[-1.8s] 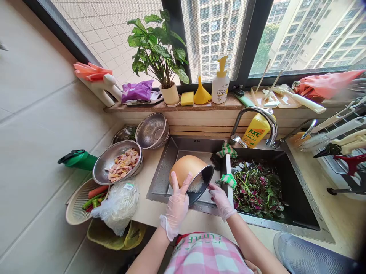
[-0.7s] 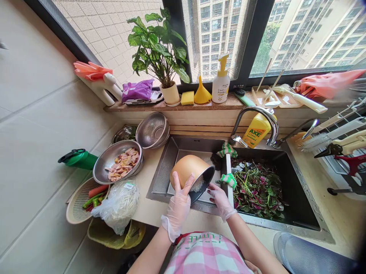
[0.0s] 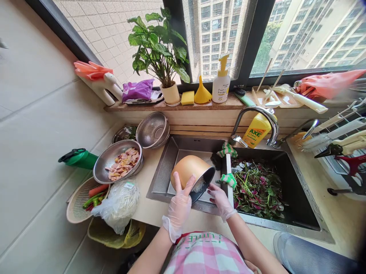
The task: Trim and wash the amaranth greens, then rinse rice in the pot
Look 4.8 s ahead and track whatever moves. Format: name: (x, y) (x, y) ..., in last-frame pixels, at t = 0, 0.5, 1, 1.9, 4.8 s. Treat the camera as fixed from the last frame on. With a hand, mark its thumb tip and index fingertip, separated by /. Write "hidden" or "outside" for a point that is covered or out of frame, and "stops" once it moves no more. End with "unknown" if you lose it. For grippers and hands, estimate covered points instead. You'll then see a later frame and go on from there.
copper-colored rice cooker pot: (193, 177) (193, 177) (194, 177) (195, 179) (201, 214)
left hand: (185, 196)/(191, 177) (186, 196)/(193, 177) (187, 197)/(193, 178) (189, 200)/(196, 181) (187, 224)/(186, 193)

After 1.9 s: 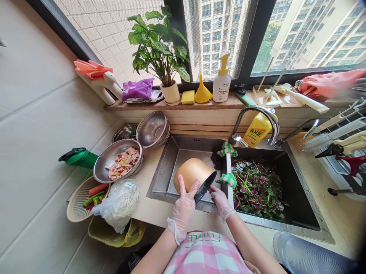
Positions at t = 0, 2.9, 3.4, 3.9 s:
copper-colored rice cooker pot: (195, 179) (201, 214) stops
large clear water pitcher with cream lid: (313, 256) hidden (278, 262) hidden
left hand: (189, 199)/(196, 181) (187, 223)/(186, 192) stops

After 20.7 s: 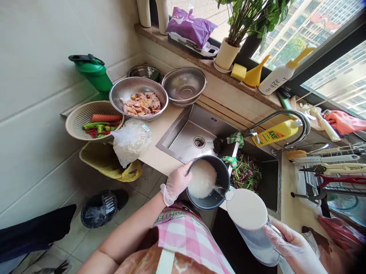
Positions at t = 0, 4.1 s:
copper-colored rice cooker pot: (207, 182) (248, 203)
left hand: (190, 172)/(194, 160) (238, 216)/(233, 199)

